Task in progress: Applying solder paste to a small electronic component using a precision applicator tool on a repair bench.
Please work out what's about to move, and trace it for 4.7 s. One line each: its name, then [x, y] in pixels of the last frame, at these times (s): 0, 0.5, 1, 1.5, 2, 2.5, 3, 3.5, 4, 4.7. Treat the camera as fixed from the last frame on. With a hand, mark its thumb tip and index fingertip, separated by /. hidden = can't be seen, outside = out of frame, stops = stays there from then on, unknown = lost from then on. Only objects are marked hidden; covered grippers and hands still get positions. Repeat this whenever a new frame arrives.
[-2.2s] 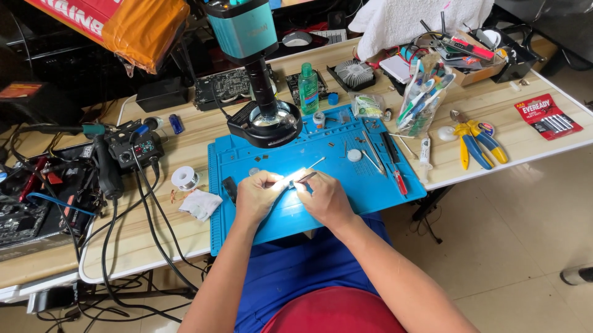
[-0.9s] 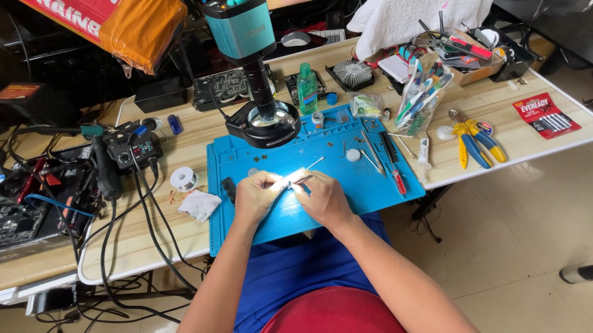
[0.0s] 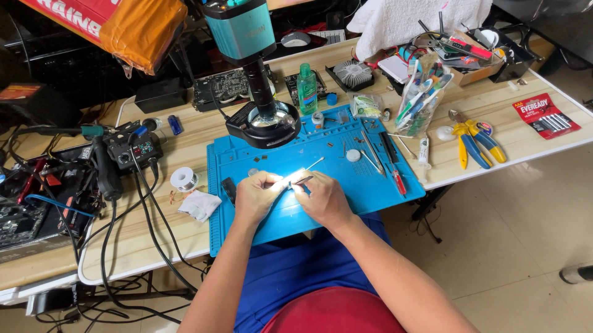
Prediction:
black precision tweezers: [302, 179] [302, 179] [302, 180] [304, 179] [341, 144] [341, 148] stops
left hand: [284, 181]/[282, 177] [284, 181]/[283, 177] [284, 181]/[283, 177] [285, 181]/[283, 176] [285, 181]/[282, 175] [277, 176]/[282, 176] [278, 177]/[281, 178] [218, 154]/[218, 147] [269, 104]/[230, 79] [269, 101]/[251, 87]
right hand: [297, 182]/[297, 186] [297, 182]/[297, 186] [298, 182]/[298, 186] [298, 182]/[297, 185] [326, 157]/[325, 150] [314, 176]/[303, 159] [302, 184]/[303, 178] [309, 183]/[309, 183] [310, 187]/[312, 183] [311, 187]/[314, 183]

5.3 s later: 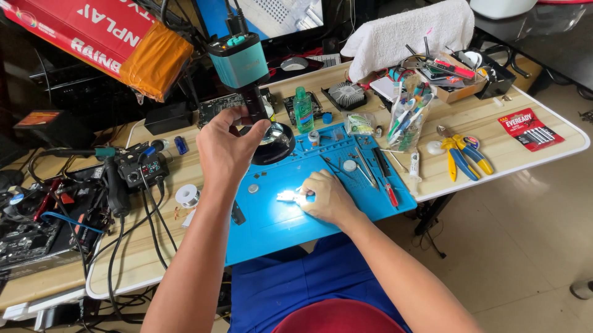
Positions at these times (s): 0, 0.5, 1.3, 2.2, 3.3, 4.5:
left hand: [264, 124]/[250, 113] [264, 126]/[250, 114] [262, 128]/[250, 116] [243, 137]/[232, 124] [281, 203]/[282, 194] [287, 206]/[284, 201]

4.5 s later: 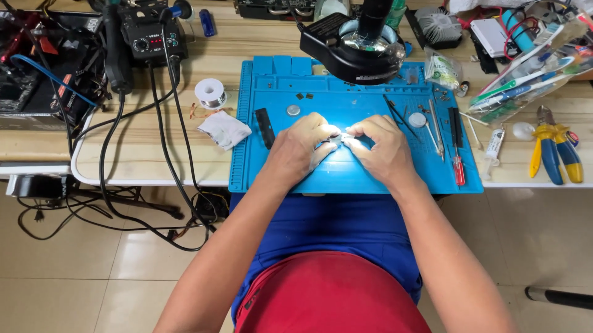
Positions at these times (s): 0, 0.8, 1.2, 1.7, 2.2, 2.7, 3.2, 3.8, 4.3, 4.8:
right hand: [349, 139]/[351, 136] [355, 134]/[355, 131] [356, 134]/[358, 136] [375, 134]/[374, 126] [372, 134]/[369, 128] [373, 135]/[368, 133] [369, 138]/[363, 135] [372, 138]/[366, 138] [452, 67]/[470, 21] [369, 13]/outside

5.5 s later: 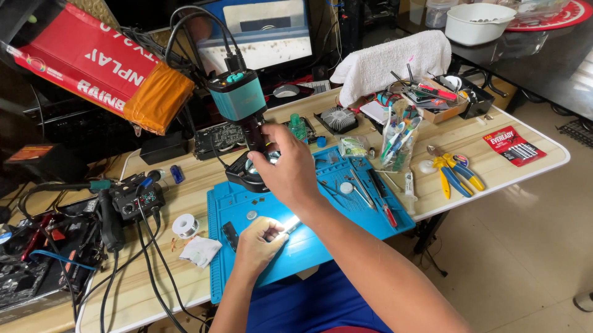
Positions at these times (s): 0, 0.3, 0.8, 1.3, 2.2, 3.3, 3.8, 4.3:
black precision tweezers: [332, 192] [332, 192] [332, 192] [332, 192] [310, 182] [304, 194] [301, 199] [298, 199]
right hand: [251, 155]/[260, 131] [251, 155]/[262, 130] [348, 188]/[354, 186] [342, 198]/[343, 195] [300, 198]/[298, 194] [294, 210]/[290, 207] [293, 214]/[289, 211] [293, 215]/[290, 211]

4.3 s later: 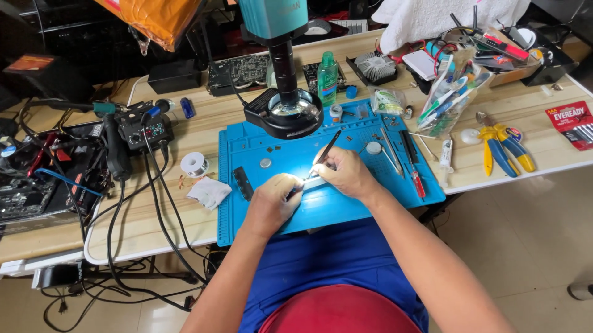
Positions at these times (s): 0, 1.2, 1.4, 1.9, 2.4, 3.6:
small silver-white electronic component: [311, 184] [311, 183] [311, 183] [311, 183] [311, 181] [302, 172]
black precision tweezers: [324, 153] [323, 152] [324, 152] [324, 151] [330, 147] [335, 137]
left hand: [302, 187]/[301, 189] [303, 186]/[301, 186] [303, 186]/[301, 186] [303, 187]/[301, 185] [301, 186]/[301, 183] [289, 170]/[292, 175]

